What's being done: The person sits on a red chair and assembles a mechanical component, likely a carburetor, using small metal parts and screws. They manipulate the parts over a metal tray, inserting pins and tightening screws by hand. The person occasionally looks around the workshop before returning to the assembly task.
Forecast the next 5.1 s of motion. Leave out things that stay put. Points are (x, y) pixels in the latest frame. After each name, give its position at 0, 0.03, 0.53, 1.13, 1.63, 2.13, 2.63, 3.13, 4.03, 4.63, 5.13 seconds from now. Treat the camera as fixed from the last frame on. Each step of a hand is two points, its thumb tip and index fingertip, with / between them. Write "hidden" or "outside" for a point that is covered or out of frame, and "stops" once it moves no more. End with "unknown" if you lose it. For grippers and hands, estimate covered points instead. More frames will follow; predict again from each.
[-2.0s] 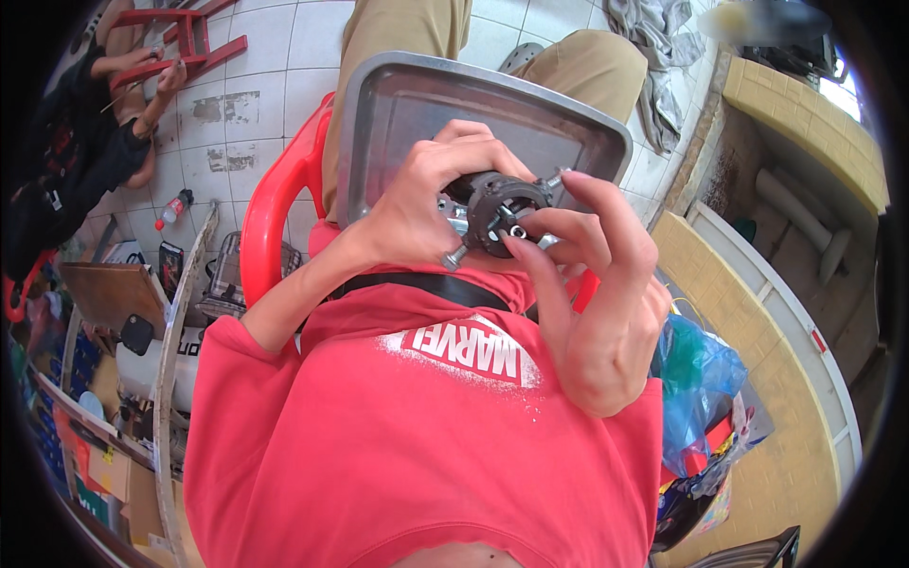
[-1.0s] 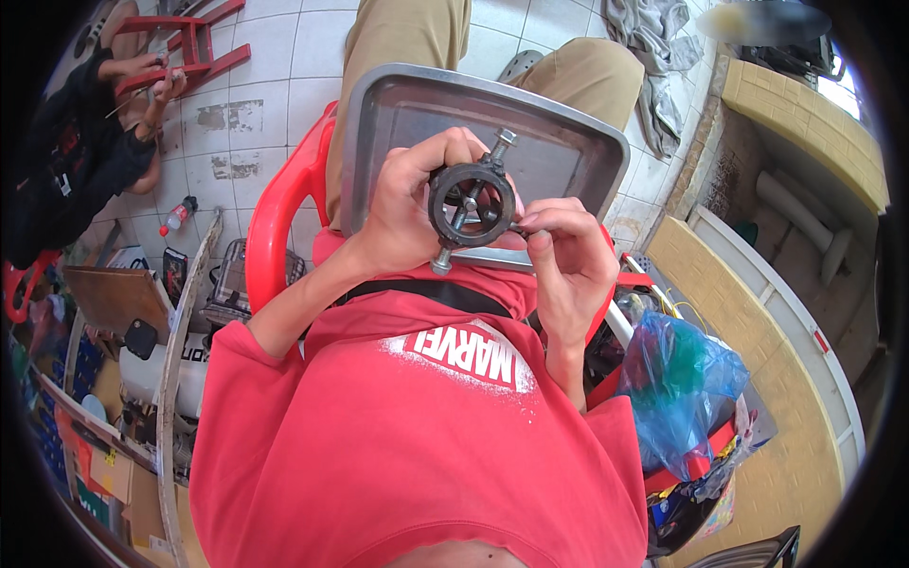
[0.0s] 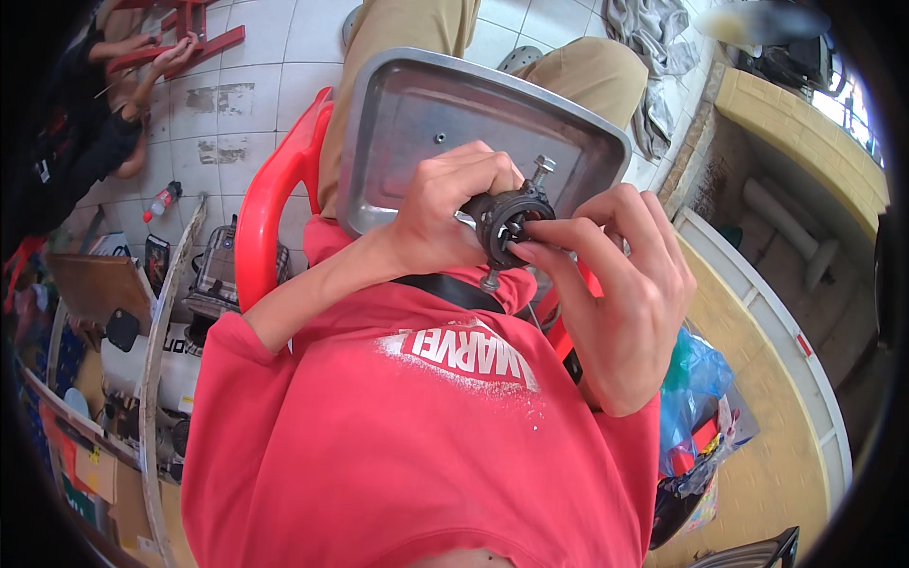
metal puller tool with ring collar: (508, 224) (509, 224) (508, 218) (514, 234) (514, 227) (529, 235) (552, 203) (530, 195) (523, 198) stops
left hand: (531, 228)/(491, 199) (532, 228)/(491, 201) (537, 223)/(484, 203) (535, 249)/(504, 211) (537, 243)/(505, 203) (541, 237)/(510, 211) (546, 206)/(550, 190) (519, 203)/(537, 188) (519, 208)/(531, 190) stops
right hand: (540, 252)/(553, 233) (542, 252)/(553, 231) (530, 244)/(542, 222) (553, 265)/(553, 245) (569, 252)/(559, 226) (575, 240)/(578, 232) (596, 216)/(597, 203) (570, 217)/(574, 204) (571, 227)/(572, 216) (570, 225)/(579, 219) (563, 236)/(570, 215)

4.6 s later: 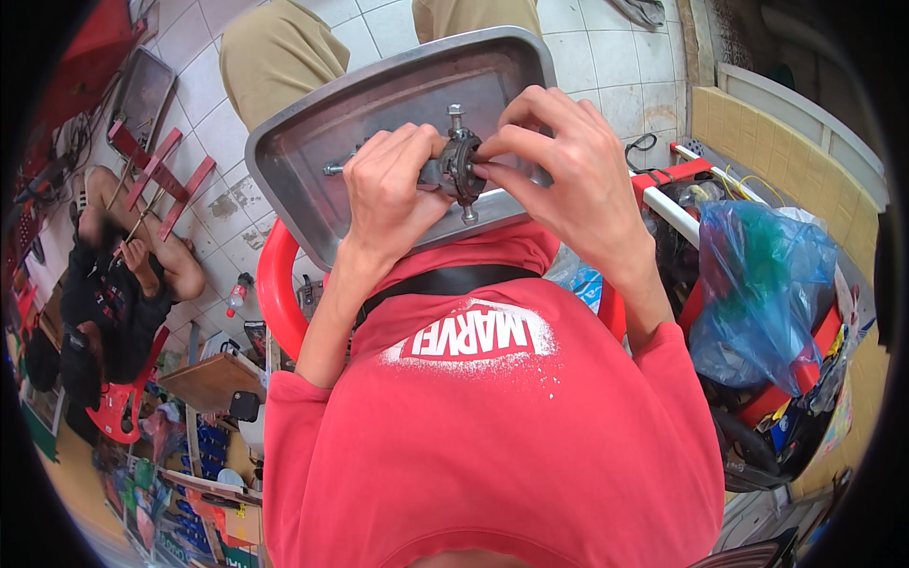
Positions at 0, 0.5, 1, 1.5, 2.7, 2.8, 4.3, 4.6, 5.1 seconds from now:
metal puller tool with ring collar: (443, 166) (442, 168) (442, 168) (432, 165) (341, 165) (345, 167) (396, 209) (412, 195) (375, 163)
long dark bolt: hidden hidden hidden hidden (361, 113) (364, 114) (453, 202) (463, 170) (451, 137)
left hand: (454, 173)/(436, 158) (451, 174)/(431, 159) (450, 170)/(430, 157) (446, 174)/(422, 156) (370, 124)/(345, 119) (374, 131)/(350, 124) (430, 225)/(380, 204) (417, 216)/(389, 192) (331, 153)/(369, 126)
right hand: (494, 168)/(496, 157) (496, 183)/(485, 158) (496, 196)/(486, 157) (508, 160)/(502, 125) (371, 230)/(366, 168) (374, 231)/(367, 170) (460, 214)/(453, 190) (467, 176)/(479, 160) (470, 119)/(426, 143)

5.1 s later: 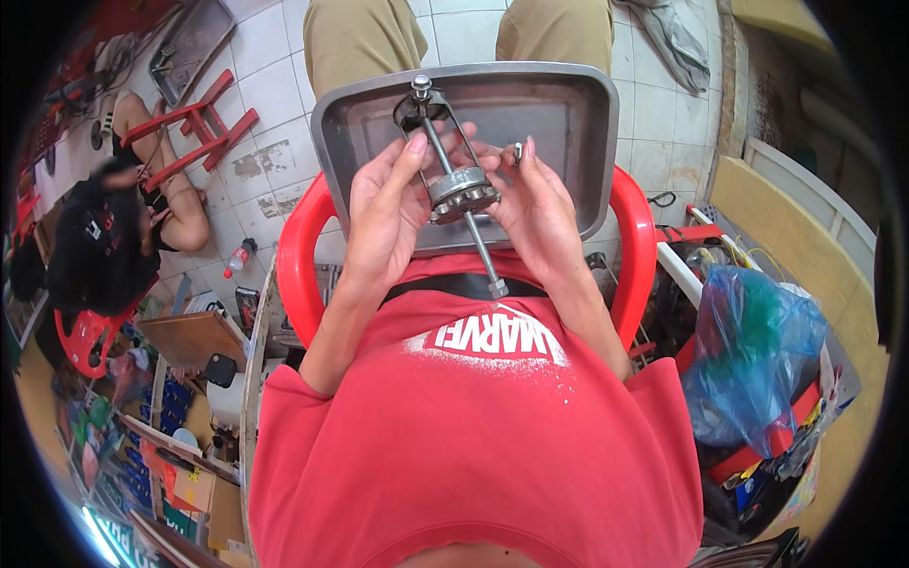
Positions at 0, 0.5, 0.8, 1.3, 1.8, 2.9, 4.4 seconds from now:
metal puller tool with ring collar: (446, 156) (478, 195) (484, 213) (391, 186) (393, 176) (436, 218) (440, 228)
long dark bolt: (518, 152) (516, 170) (516, 175) (519, 162) (469, 151) (482, 180) (471, 185)
left hand: (414, 134)/(449, 121) (447, 169)/(479, 171) (457, 187)/(481, 182) (364, 170)/(386, 151) (388, 194)/(377, 159) (427, 227)/(430, 202) (476, 225)/(465, 168)
right hand: (539, 141)/(494, 152) (539, 157)/(505, 173) (531, 164)/(496, 174) (511, 162)/(517, 157) (465, 158)/(469, 144) (461, 184)/(459, 164) (476, 168)/(491, 161)

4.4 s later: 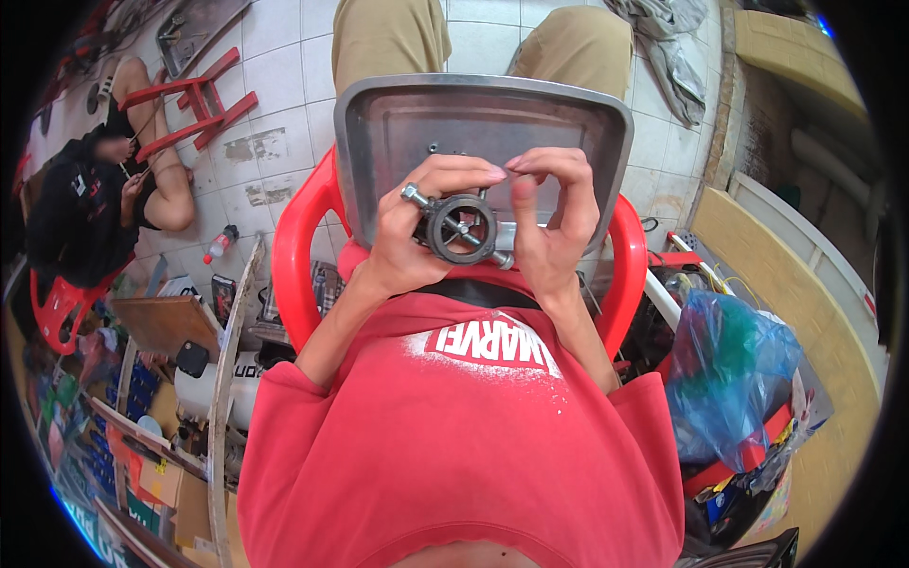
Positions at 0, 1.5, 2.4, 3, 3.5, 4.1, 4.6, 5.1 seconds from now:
metal puller tool with ring collar: (459, 229) (467, 200) (382, 156) (405, 154) (460, 164) (444, 149) stops
long dark bolt: (483, 192) (499, 154) (491, 155) (510, 160) (544, 164) (479, 181) (464, 191) (466, 192)
small steel nut: hidden (504, 177) (509, 153) hidden hidden hidden (515, 166) (515, 166)
left hand: (492, 230)/(493, 173) (481, 199)/(485, 127) (408, 157)/(392, 114) (421, 140)/(416, 116) (495, 204)/(464, 130) (470, 193)/(437, 119) (460, 195)/(433, 119) (454, 197)/(446, 127)
right hand: (502, 175)/(518, 169) (519, 189)/(510, 166) (514, 165)/(516, 146) (517, 168)/(518, 156) (536, 174)/(535, 142) (480, 195)/(497, 190) (468, 213)/(474, 214) (464, 214)/(469, 218)

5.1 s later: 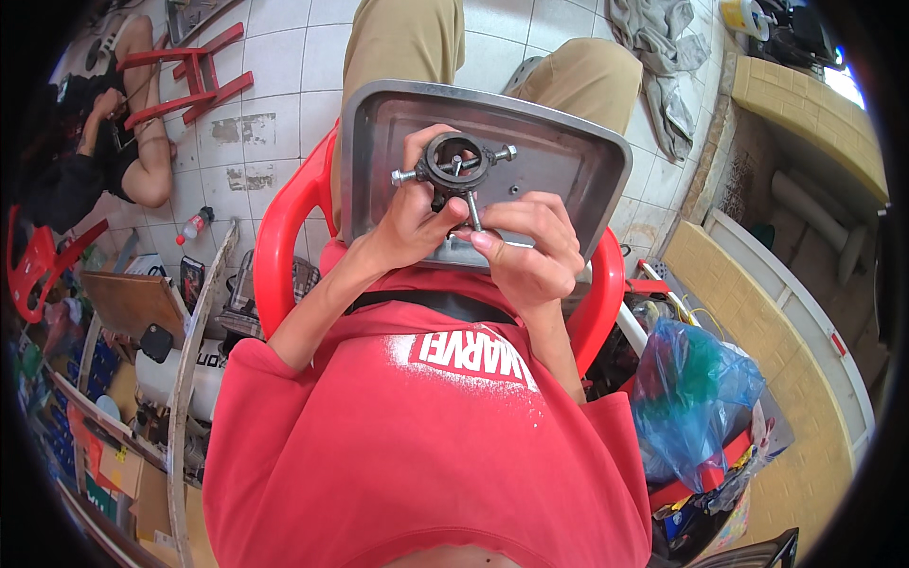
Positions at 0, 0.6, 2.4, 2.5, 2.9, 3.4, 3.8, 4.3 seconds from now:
metal puller tool with ring collar: (454, 168) (452, 166) (467, 253) (466, 253) (467, 248) (459, 243) (466, 242) (462, 255)
long dark bolt: (473, 212) (469, 209) (466, 279) (465, 280) (467, 278) (449, 271) (437, 272) (421, 282)
left hand: (459, 214)/(454, 141) (457, 204)/(468, 155) (471, 310)/(488, 214) (470, 309)/(488, 214) (484, 301)/(455, 196) (451, 286)/(434, 284) (435, 279)/(429, 269) (438, 277)/(431, 261)
right hand: (466, 232)/(472, 237) (454, 245)/(468, 230) (473, 293)/(487, 270) (474, 293)/(486, 271) (479, 286)/(488, 265) (484, 282)/(478, 264) (469, 275)/(483, 254) (463, 291)/(468, 277)

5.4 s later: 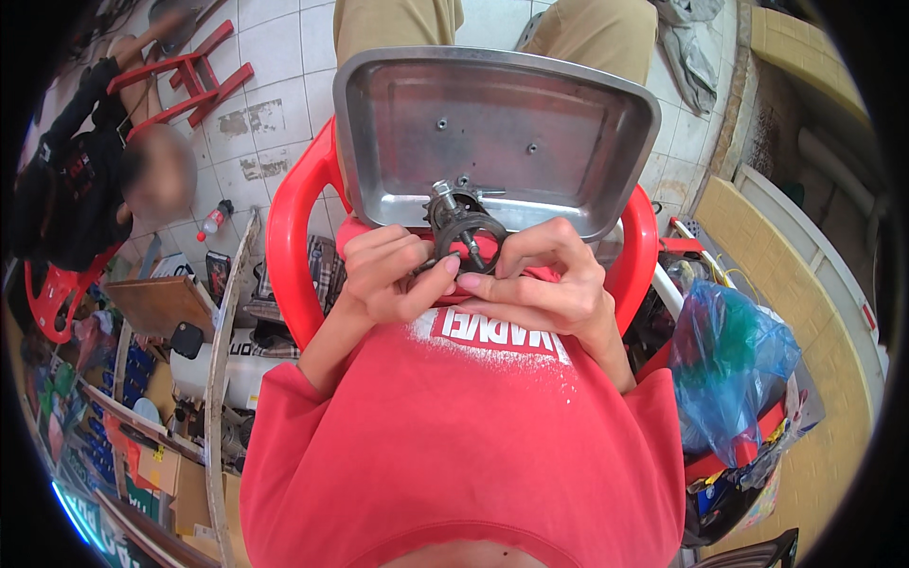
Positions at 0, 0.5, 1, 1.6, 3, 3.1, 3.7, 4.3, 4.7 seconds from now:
metal puller tool with ring collar: (464, 236) (459, 243) (467, 245) (470, 243) (481, 215) (493, 184) (507, 133) stops
rectangular steel tray: (493, 142) (493, 142) (493, 142) (493, 142) (493, 142) (493, 142) (491, 141) (501, 128) (521, 73)
small steel nut: (533, 148) (533, 148) (526, 149) (466, 263) hidden hidden hidden hidden hidden
left hand: (451, 257)/(458, 262) (434, 253)/(454, 275) (440, 258)/(465, 280) (456, 255)/(474, 277) (481, 254)/(483, 239) (503, 237)/(495, 195) (374, 136)/(329, 122) (362, 120)/(334, 108) (361, 66)/(352, 45)
right hand: (461, 302)/(467, 287) (487, 279)/(497, 259) (535, 158)/(538, 148) (490, 267)/(496, 245) (476, 276)/(481, 174) (467, 225)/(479, 157) (569, 172)/(575, 152) (632, 149)/(624, 152) (670, 110)/(655, 116)

